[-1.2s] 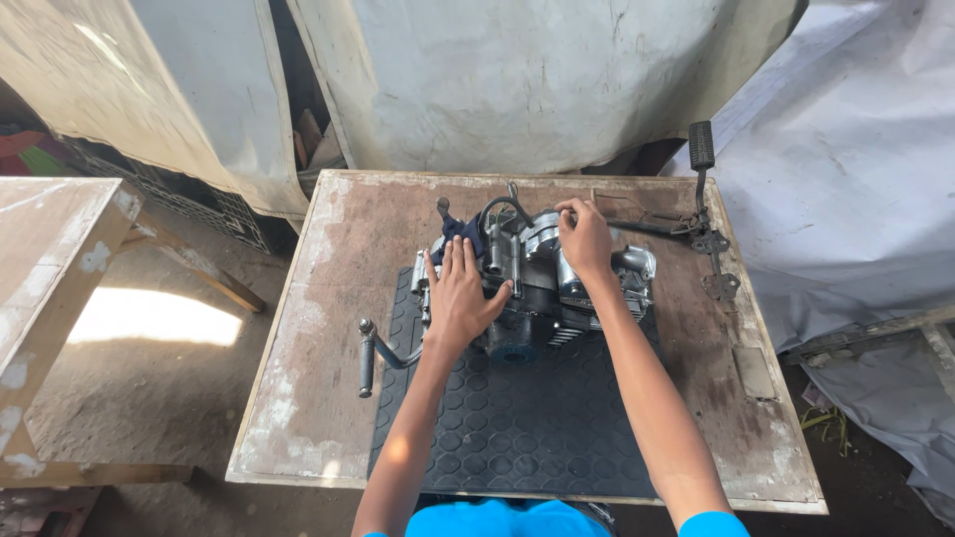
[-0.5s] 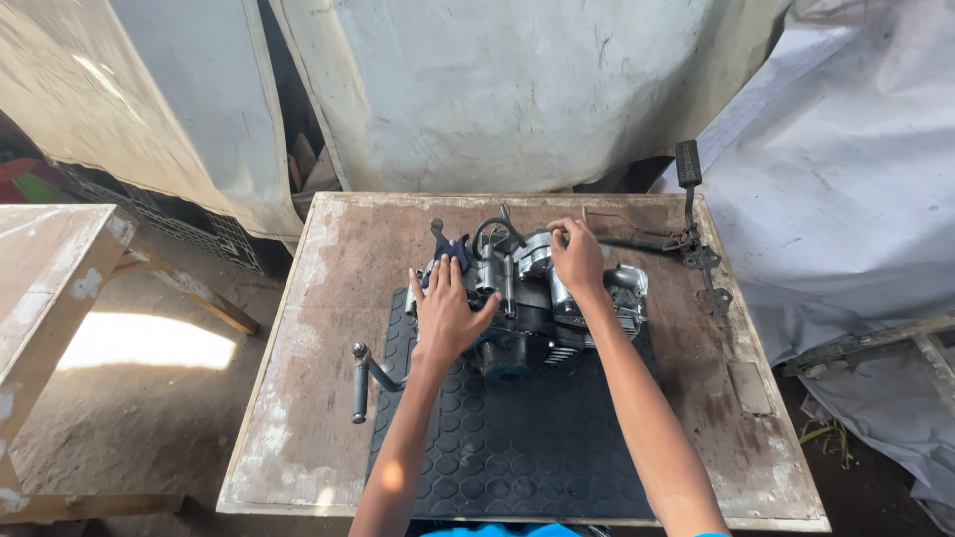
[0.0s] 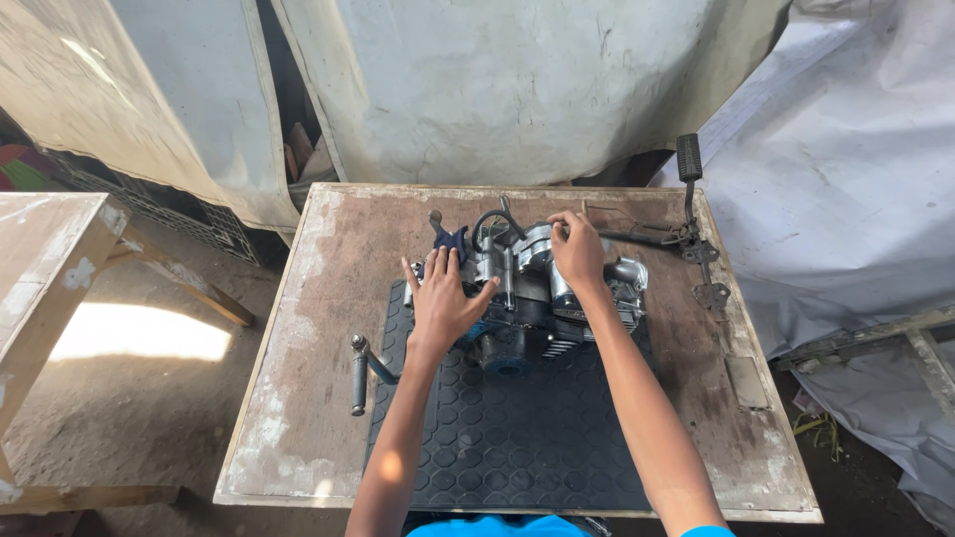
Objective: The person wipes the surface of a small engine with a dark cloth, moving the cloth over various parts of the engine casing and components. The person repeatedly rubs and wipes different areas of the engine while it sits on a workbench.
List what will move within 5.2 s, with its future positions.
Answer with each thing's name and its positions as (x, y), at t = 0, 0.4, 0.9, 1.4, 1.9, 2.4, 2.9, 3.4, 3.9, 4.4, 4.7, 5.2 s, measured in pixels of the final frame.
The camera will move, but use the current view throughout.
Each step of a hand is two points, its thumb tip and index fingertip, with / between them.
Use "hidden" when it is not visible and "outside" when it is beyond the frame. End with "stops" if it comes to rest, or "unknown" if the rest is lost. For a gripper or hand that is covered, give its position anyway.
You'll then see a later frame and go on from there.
left hand: (495, 281)/(454, 253) (495, 273)/(453, 247) (497, 268)/(458, 237) (498, 271)/(465, 238) (500, 266)/(466, 235) (499, 264)/(465, 235) (497, 263)/(464, 234) (500, 275)/(467, 245) (497, 294)/(463, 257) (505, 296)/(469, 262) (496, 262)/(462, 235) (501, 271)/(465, 240)
right hand: (558, 229)/(550, 226) (558, 225)/(574, 196) (555, 228)/(548, 217) stops

